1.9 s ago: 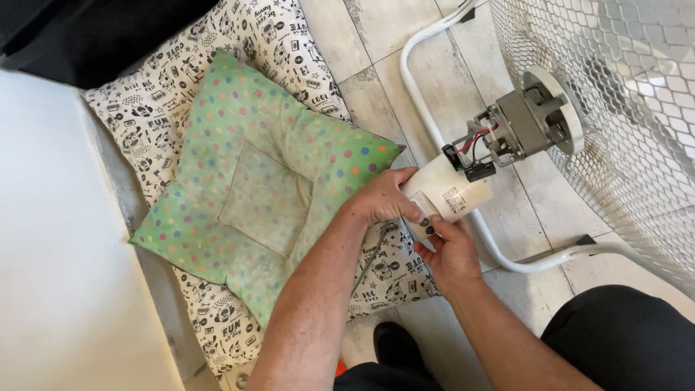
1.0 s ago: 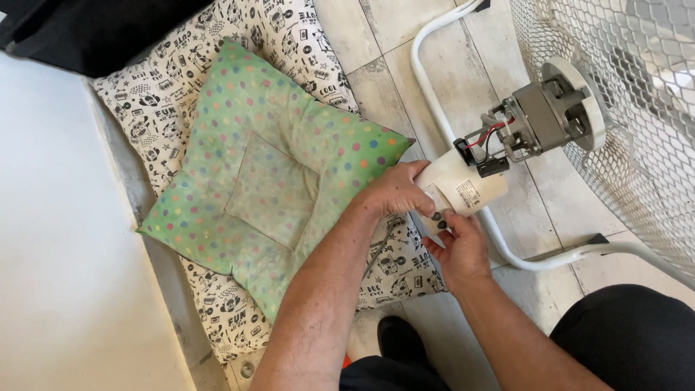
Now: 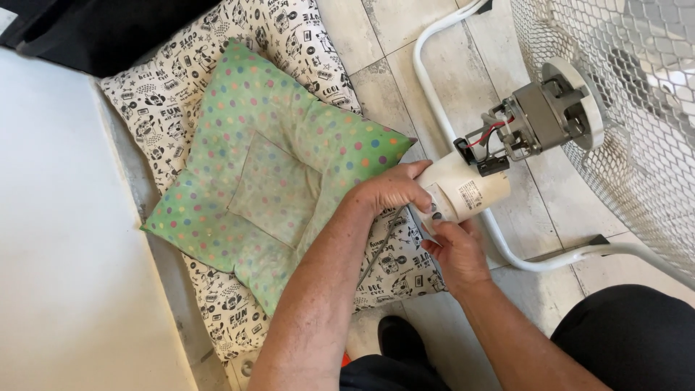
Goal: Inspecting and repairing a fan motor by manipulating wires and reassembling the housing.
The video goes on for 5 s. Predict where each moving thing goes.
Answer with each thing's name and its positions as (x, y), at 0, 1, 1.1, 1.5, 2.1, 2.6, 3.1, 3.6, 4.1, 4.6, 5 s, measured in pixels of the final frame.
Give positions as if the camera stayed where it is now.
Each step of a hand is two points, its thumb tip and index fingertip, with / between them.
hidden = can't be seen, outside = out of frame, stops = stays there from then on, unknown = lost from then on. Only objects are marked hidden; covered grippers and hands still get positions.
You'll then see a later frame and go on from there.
white plastic motor housing: (462, 189) (456, 194) (459, 193) (458, 189) (458, 189) (458, 188) (461, 182) (449, 156) (443, 150) (432, 141) (442, 139)
left hand: (435, 215)/(436, 166) (431, 211)/(439, 169) (432, 210)/(441, 167) (431, 208)/(431, 164) (430, 205)/(433, 166) (423, 208)/(435, 162) (423, 208)/(439, 156) (426, 188)/(420, 147) (416, 178)/(413, 144) (394, 164)/(398, 132) (402, 170)/(404, 135)
right hand: (430, 221)/(439, 203) (431, 229)/(436, 209) (434, 227)/(436, 207) (448, 215)/(432, 211) (452, 214)/(434, 211) (449, 208)/(441, 210) (440, 208)/(448, 204) (435, 184)/(440, 185) (429, 180)/(433, 181) (423, 181)/(422, 175) (428, 177)/(435, 167)

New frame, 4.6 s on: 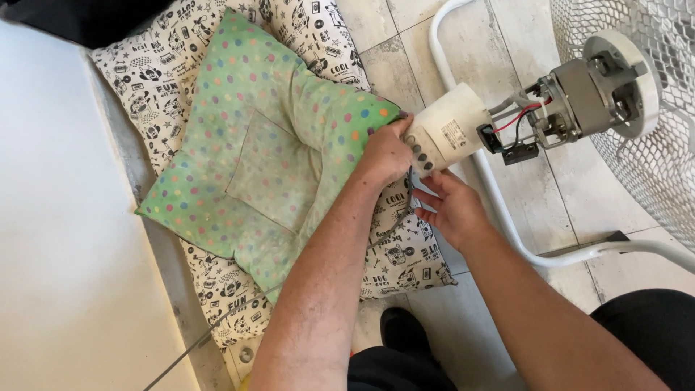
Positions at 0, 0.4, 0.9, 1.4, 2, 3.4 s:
white plastic motor housing: (447, 129) (458, 128) (464, 130) stops
left hand: (406, 153)/(411, 119) (414, 159)/(417, 122) (417, 165)/(422, 127) (418, 166)/(420, 129) (418, 168)/(419, 129) (415, 165)/(415, 133)
right hand: (436, 172)/(434, 165) (441, 168)/(447, 158) (444, 174)/(459, 157) (447, 174)/(467, 163) (450, 174)/(473, 167) (443, 181)/(464, 174)

